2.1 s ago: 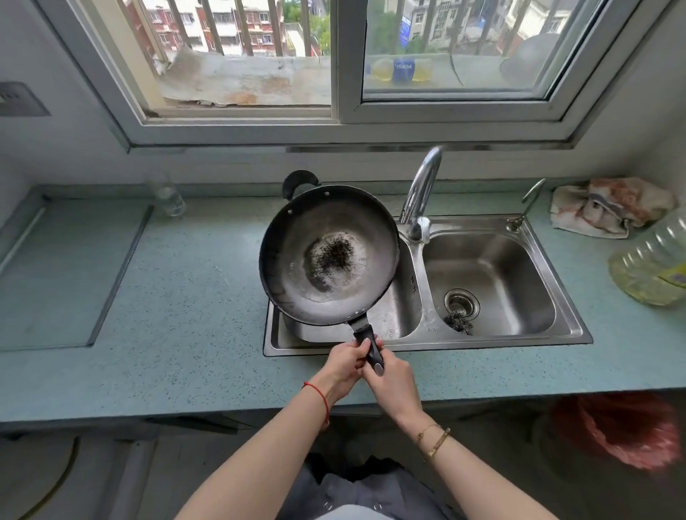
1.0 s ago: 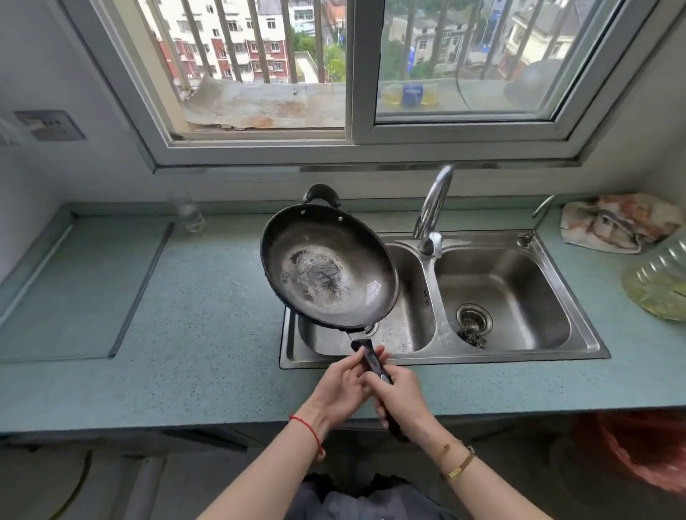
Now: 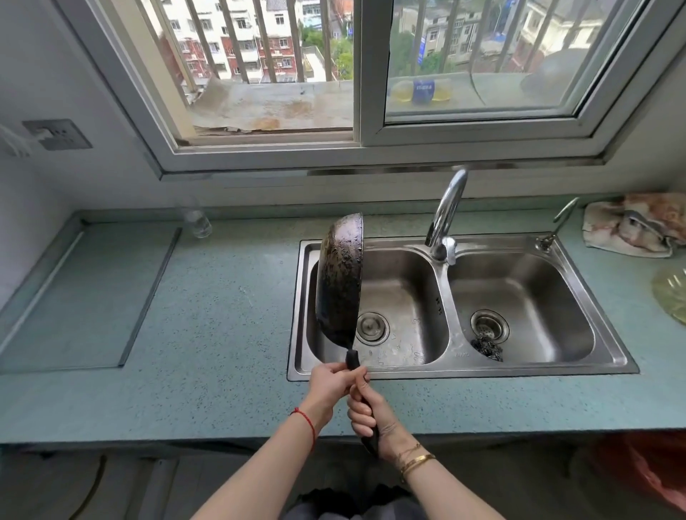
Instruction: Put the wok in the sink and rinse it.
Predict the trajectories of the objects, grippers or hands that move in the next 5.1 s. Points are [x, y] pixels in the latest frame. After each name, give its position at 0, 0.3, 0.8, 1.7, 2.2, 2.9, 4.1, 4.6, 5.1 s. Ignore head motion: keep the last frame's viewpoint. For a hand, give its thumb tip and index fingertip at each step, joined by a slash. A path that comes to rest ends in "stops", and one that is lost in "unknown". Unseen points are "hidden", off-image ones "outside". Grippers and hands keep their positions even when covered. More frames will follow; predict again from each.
black wok with long handle: [340, 281] [347, 284] [366, 294] [382, 302] [386, 303] [390, 302] [386, 302] [385, 303] [372, 301]
left hand: [368, 371]/[365, 373] [380, 377]/[373, 379] [398, 390]/[389, 390] [408, 396]/[394, 397] [410, 397]/[395, 401] [410, 398]/[394, 404] [409, 398]/[394, 401] [409, 398]/[396, 402] [398, 396]/[388, 396]
right hand: [357, 370]/[361, 401] [371, 372]/[362, 408] [386, 412]/[392, 418] [414, 386]/[436, 410] [463, 268]/[458, 274] [464, 246]/[455, 260] [459, 248]/[457, 265] [420, 417]/[420, 423] [374, 422]/[379, 433]

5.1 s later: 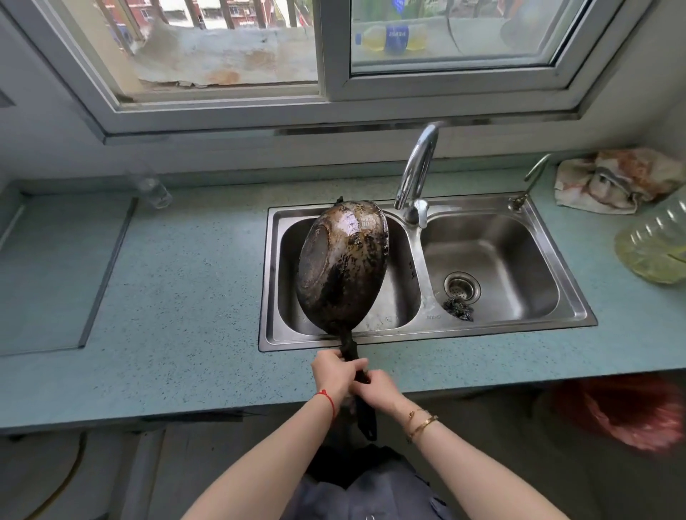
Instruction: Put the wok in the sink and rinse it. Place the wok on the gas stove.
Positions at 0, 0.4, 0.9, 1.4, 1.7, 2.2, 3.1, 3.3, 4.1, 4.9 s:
black wok with long handle: [342, 268] [325, 265] [301, 210] [313, 177] [310, 170] [299, 154] [303, 217] [267, 203] outside hidden
left hand: [368, 360]/[359, 361] [353, 363]/[346, 365] [324, 325]/[322, 321] [321, 296]/[320, 291] [322, 296]/[320, 288] [318, 290]/[317, 279] [341, 322]/[340, 316] [325, 320]/[326, 311] outside unknown
right hand: [346, 386]/[351, 396] [336, 377]/[333, 392] [308, 338]/[299, 350] [300, 301]/[295, 308] [303, 301]/[301, 302] [297, 298]/[289, 309] [327, 341]/[328, 354] [316, 340]/[317, 349] outside unknown

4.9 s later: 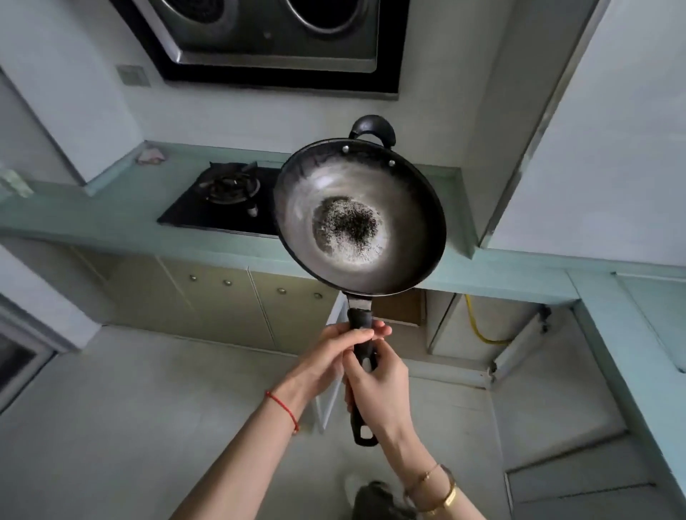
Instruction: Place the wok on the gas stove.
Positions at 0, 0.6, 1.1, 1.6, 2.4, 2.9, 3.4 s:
black wok with long handle: [359, 218] [283, 168] [244, 136] [272, 121] [318, 139] [323, 149] [323, 152]
left hand: [370, 334]/[383, 329] [295, 251]/[308, 250] [249, 207]/[263, 209] [273, 176]/[288, 185] [318, 180]/[329, 188] [321, 187]/[332, 196] [320, 189]/[332, 198]
right hand: [345, 349]/[348, 349] [278, 264]/[275, 257] [230, 213]/[231, 207] [259, 182]/[262, 182] [306, 185]/[315, 182] [308, 193]/[314, 193] [308, 194]/[313, 195]

